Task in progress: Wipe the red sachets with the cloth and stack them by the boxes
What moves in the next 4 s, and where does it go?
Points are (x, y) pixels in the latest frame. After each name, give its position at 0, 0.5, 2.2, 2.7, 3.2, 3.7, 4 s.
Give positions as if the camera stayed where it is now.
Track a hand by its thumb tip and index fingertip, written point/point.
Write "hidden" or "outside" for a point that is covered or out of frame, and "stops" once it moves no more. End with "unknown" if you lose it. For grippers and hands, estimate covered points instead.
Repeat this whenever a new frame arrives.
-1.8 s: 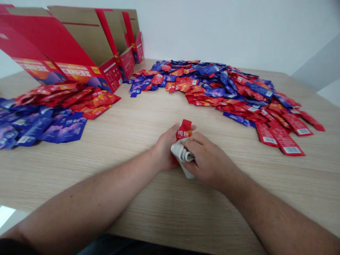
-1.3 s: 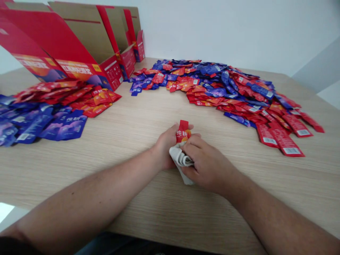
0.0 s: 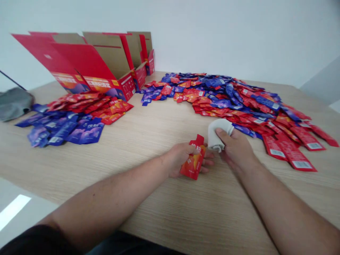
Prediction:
rolled white cloth: (218, 134) (218, 137) (215, 137) (213, 137) (211, 137) (210, 136) (216, 135)
red sachet: (193, 159) (179, 141) hidden (100, 112) stops
red sachet: hidden hidden hidden hidden hidden (210, 114) (191, 123)
left hand: (201, 154)/(209, 147) (182, 135)/(186, 129) (101, 119)/(95, 118) (150, 121)/(148, 123) (200, 117)/(200, 115) (203, 116)/(201, 117) (186, 124)/(183, 123)
right hand: (215, 128)/(215, 128) (211, 132)/(213, 128) (211, 132)/(210, 132) (210, 132)/(207, 133) (209, 131)/(206, 133) (209, 131)/(206, 132) (215, 128)/(206, 128)

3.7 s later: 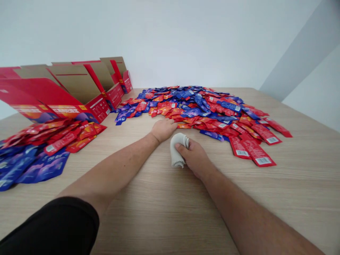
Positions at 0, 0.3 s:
red sachet: (182, 125) (163, 138)
left hand: (175, 129)/(174, 129) (157, 140)/(156, 139)

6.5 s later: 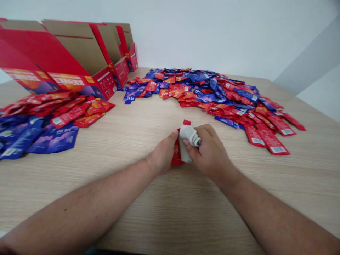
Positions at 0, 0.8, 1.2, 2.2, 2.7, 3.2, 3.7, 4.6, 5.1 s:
rolled white cloth: (188, 140) (195, 134) (188, 141) (178, 157) (186, 141) (184, 143) (185, 156) (200, 126) (196, 133)
red sachet: (178, 147) (180, 151) (177, 148) (174, 136) (177, 147) (177, 152) (171, 140) (179, 141) (175, 141)
left hand: (178, 130)/(190, 134) (182, 130)/(196, 138) (177, 128)/(192, 127) (168, 122)/(182, 120) (174, 126)/(192, 126) (176, 128)/(192, 129) (164, 121)/(178, 122) (186, 131)/(180, 130) (178, 130)/(177, 128)
right hand: (182, 143)/(183, 138) (190, 136)/(192, 132) (182, 143)/(182, 137) (176, 159)/(176, 156) (181, 144)/(182, 140) (180, 143)/(181, 140) (183, 159)/(183, 156) (199, 123)/(198, 118) (191, 129)/(191, 125)

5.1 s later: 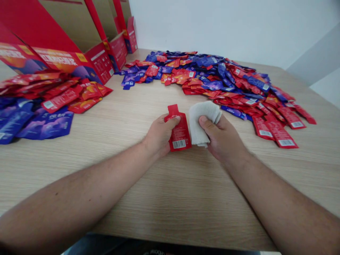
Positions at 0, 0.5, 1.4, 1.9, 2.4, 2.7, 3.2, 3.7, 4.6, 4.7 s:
rolled white cloth: (202, 121) (197, 125) (187, 135) (196, 128) (182, 144) (209, 114) (206, 115) (206, 122) (202, 126) (203, 125)
red sachet: (178, 130) (186, 149) (186, 119) (185, 128) (183, 121) (190, 133) (187, 128) (133, 109) hidden hidden
left hand: (182, 118)/(181, 116) (186, 120)/(198, 127) (182, 115)/(194, 122) (184, 113)/(199, 123) (179, 110)/(193, 121) (186, 118)/(202, 126) (181, 119)/(198, 127) (137, 104)/(141, 105) (26, 65)/(13, 38) (24, 65)/(9, 37)
right hand: (198, 116)/(197, 113) (191, 125)/(194, 123) (181, 138)/(181, 131) (192, 126)/(194, 120) (179, 145)/(177, 138) (199, 116)/(202, 108) (202, 117)/(204, 113) (204, 117)/(205, 120) (198, 120)/(202, 124) (198, 120)/(202, 124)

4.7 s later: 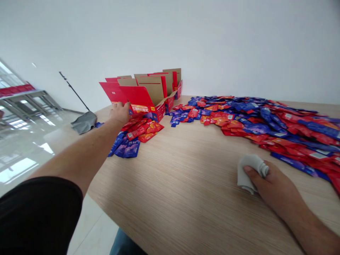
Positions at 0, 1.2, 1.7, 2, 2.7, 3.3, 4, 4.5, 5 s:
rolled white cloth: (251, 171) (242, 169) (240, 168) (251, 164) (257, 162) (257, 161) (230, 179) (227, 181) (226, 184)
red sachet: hidden hidden hidden (211, 131) (216, 180) (225, 164) (227, 160) (226, 161) (226, 163)
left hand: (130, 114)/(129, 103) (219, 134)/(222, 130) (223, 128)/(222, 129) (212, 138)/(210, 139) (212, 181)/(204, 168) (230, 176)/(225, 167) (224, 159)/(239, 166) (220, 155)/(239, 162) (218, 153)/(239, 158)
right hand: (245, 165)/(249, 169) (241, 165)/(242, 167) (240, 164)/(241, 165) (252, 159)/(250, 159) (258, 158)/(256, 152) (255, 159)/(254, 157) (229, 181)/(227, 177) (227, 184)/(226, 179) (229, 185)/(225, 180)

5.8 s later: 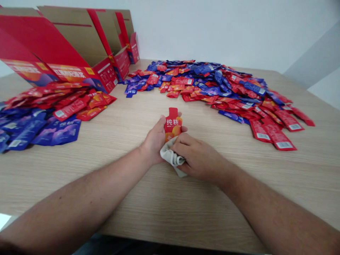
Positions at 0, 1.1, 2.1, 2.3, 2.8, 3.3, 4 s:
rolled white cloth: (173, 155) (201, 120) (185, 137) (183, 137) (195, 123) (183, 138) (200, 128)
red sachet: (173, 127) (180, 138) (177, 143) (177, 148) (182, 151) (176, 143) (107, 94)
left hand: (166, 116)/(183, 116) (182, 128)/(185, 130) (172, 122)/(190, 124) (174, 124)/(191, 126) (182, 128)/(197, 135) (172, 123)/(187, 125) (116, 103)/(120, 96)
right hand: (175, 158)/(172, 156) (196, 118)/(200, 115) (178, 140)/(181, 137) (178, 136)/(181, 134) (189, 125)/(194, 123) (180, 141)/(182, 138) (195, 124)/(201, 127)

